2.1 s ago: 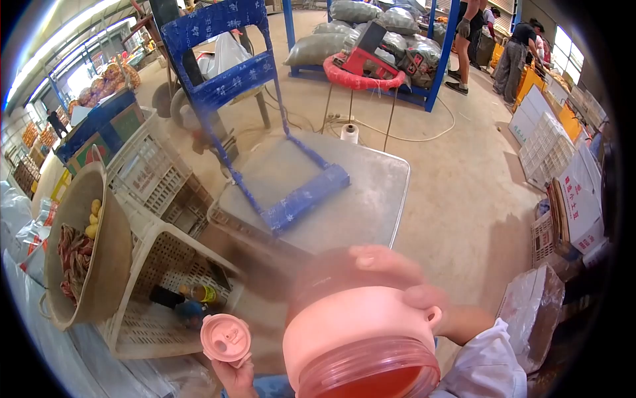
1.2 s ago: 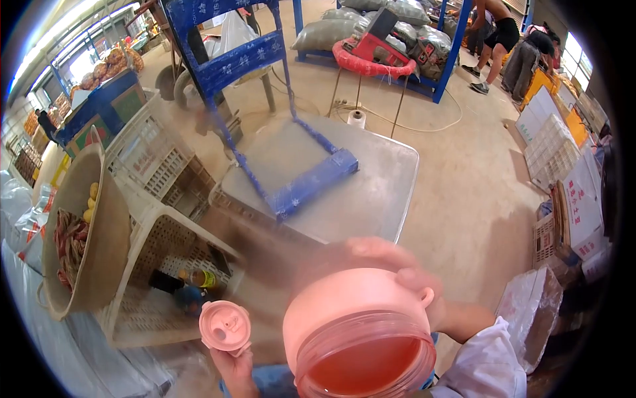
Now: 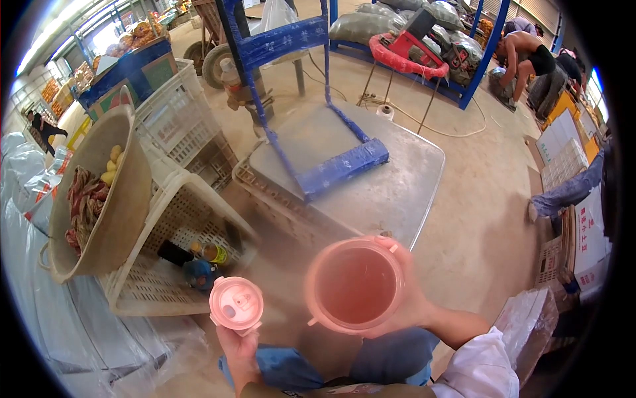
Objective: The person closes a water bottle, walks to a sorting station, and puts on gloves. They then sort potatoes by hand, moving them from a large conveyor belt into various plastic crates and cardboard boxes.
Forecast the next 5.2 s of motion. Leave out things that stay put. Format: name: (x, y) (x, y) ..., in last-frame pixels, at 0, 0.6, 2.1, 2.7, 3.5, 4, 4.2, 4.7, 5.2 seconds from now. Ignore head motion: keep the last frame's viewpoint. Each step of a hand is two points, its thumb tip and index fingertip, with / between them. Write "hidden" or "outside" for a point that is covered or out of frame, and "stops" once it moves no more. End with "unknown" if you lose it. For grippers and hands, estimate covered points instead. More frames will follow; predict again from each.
pink translucent water bottle: (356, 286) hidden (351, 299) (341, 300) (360, 323) (369, 324) (374, 324) (383, 319) (392, 308)
pink bottle lid with handle: (237, 303) (236, 305) (250, 309) (262, 305) (250, 311) stops
left hand: (214, 306)/(226, 292) (215, 308)/(225, 292) (229, 314)/(233, 297) (241, 313)/(247, 300) (232, 309)/(235, 293) (224, 312)/(235, 294) (224, 314)/(235, 295) (222, 309)/(233, 292) (226, 307)/(234, 291)

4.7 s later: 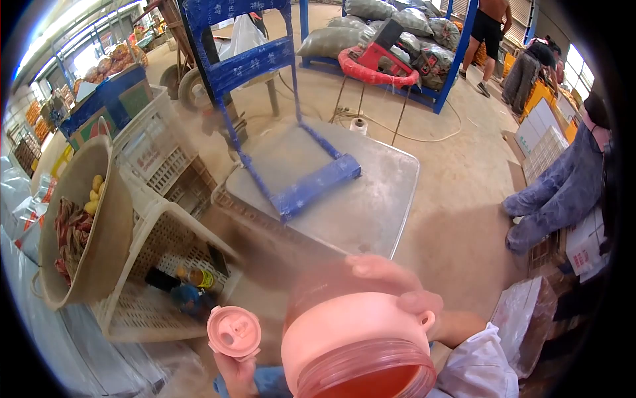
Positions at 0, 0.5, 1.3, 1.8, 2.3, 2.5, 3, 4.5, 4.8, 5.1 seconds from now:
pink translucent water bottle: (356, 331) (362, 321) hidden hidden (359, 318) (361, 317) (361, 314) (354, 336) stops
right hand: (379, 368)/(386, 307) (395, 352)/(393, 310) unknown

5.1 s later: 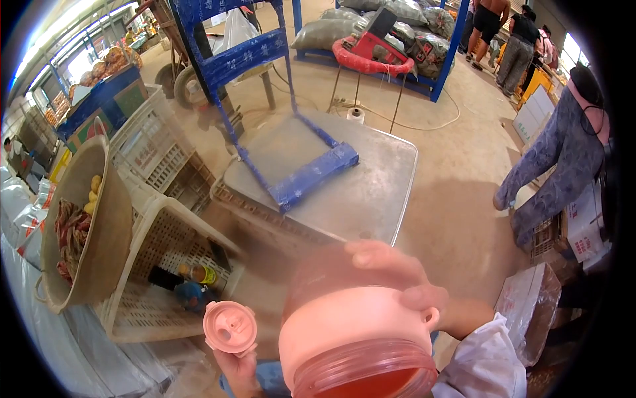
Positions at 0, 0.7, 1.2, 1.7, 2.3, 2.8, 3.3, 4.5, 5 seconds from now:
pink translucent water bottle: (356, 324) (325, 331) (289, 338) (271, 321) (279, 310) (277, 311) (272, 309) hidden (283, 314)
pink bottle lid with handle: (230, 327) (227, 330) (209, 339) (180, 332) (233, 302) (238, 297) (247, 289) (261, 298) (261, 297)
left hand: (208, 327)/(212, 310) (205, 334)/(210, 313) (189, 347)/(194, 329) (143, 335)/(146, 325) (222, 303)/(207, 296) (234, 309)/(218, 293) (236, 312)/(219, 312) (260, 336)/(248, 282) (262, 333)/(256, 290)
right hand: (380, 359)/(391, 301) (373, 359)/(366, 324) (302, 331)/(292, 291) (289, 358)/(274, 287) (270, 332)/(255, 268) (276, 327)/(270, 262) (276, 325)/(270, 259) unknown

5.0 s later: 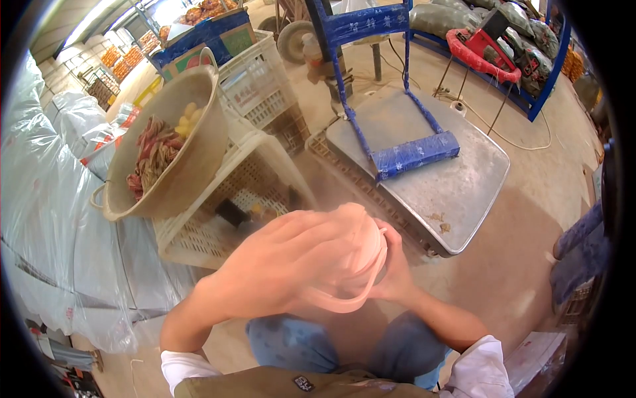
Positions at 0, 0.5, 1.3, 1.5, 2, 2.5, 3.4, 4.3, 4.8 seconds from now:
pink translucent water bottle: (353, 276) (354, 275) (355, 266) (357, 266) (369, 265) (388, 294) (414, 307) (423, 292) (388, 287)
pink bottle lid with handle: (353, 251) (354, 249) (349, 249) (343, 240) (282, 232) (250, 258) (241, 262) (236, 259) (267, 226)
left hand: (337, 286)/(353, 242) (331, 276)/(346, 236) (322, 239)/(328, 217) (320, 214)/(307, 206) (222, 185)/(231, 214) (186, 222)/(205, 234) (178, 232)/(203, 224) (169, 234)/(196, 229) (190, 185)/(208, 189)
right hand: (351, 295)/(374, 223) (349, 293)/(375, 222) (346, 288)/(373, 227) (347, 289)/(374, 226) (361, 306)/(398, 232) (380, 328)/(417, 249) (414, 337)/(466, 290) (453, 330)/(481, 299) (386, 307)/(431, 222)

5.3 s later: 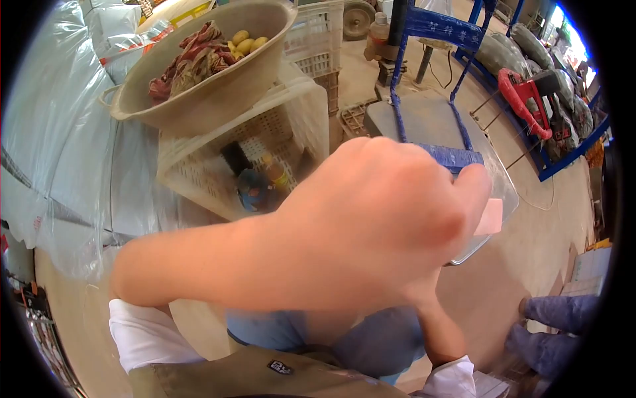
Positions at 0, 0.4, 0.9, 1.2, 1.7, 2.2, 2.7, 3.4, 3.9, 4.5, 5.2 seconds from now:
pink translucent water bottle: (401, 266) (400, 256) (363, 263) (368, 257) (378, 239) (388, 236) (383, 244) (362, 221) (346, 205) (314, 203) (320, 197)
pink bottle lid with handle: (487, 217) (430, 211) (402, 257) (397, 253) (384, 242) (405, 241) (413, 237) (374, 203) (353, 185) (315, 194) (320, 191)
left hand: (415, 223)/(455, 212) (422, 223)/(432, 200) (432, 241)/(454, 215) (469, 265)/(450, 215) (383, 229)/(395, 197) (466, 208)/(489, 192) (468, 197)/(477, 200) (344, 267)/(367, 262) (369, 175)/(368, 162) (321, 188)/(321, 177) (305, 199)/(303, 185)
right hand: (373, 276)/(423, 215) (367, 269)/(431, 208) (361, 292)/(389, 233) (368, 291)/(395, 236) (374, 276)/(407, 225) (381, 273)/(419, 220) (371, 286)/(392, 234) (380, 271)/(379, 244) (350, 276)/(403, 199) (365, 287)/(389, 241) (372, 286)/(389, 248)

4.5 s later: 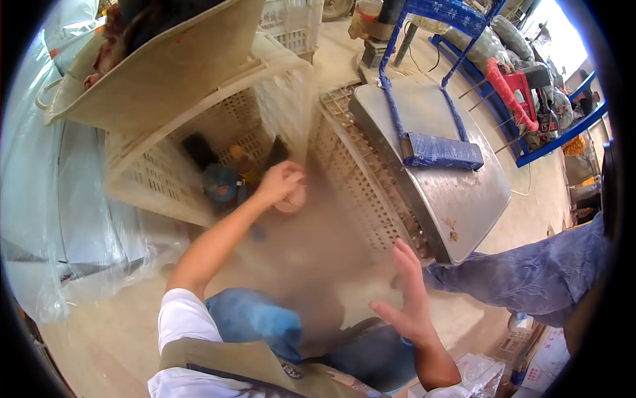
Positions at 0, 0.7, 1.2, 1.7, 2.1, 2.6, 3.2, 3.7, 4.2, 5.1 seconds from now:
left hand: (301, 184)/(300, 171) (284, 199)/(281, 182) (236, 252)/(237, 247) (285, 306)/(285, 293) (274, 310)/(269, 305) (263, 391)/(252, 376) unknown
right hand: (372, 306)/(397, 251) (378, 303)/(395, 258) (368, 293)/(365, 291) (370, 300)/(373, 287) (393, 349)/(392, 341) (397, 397)/(412, 375) unknown

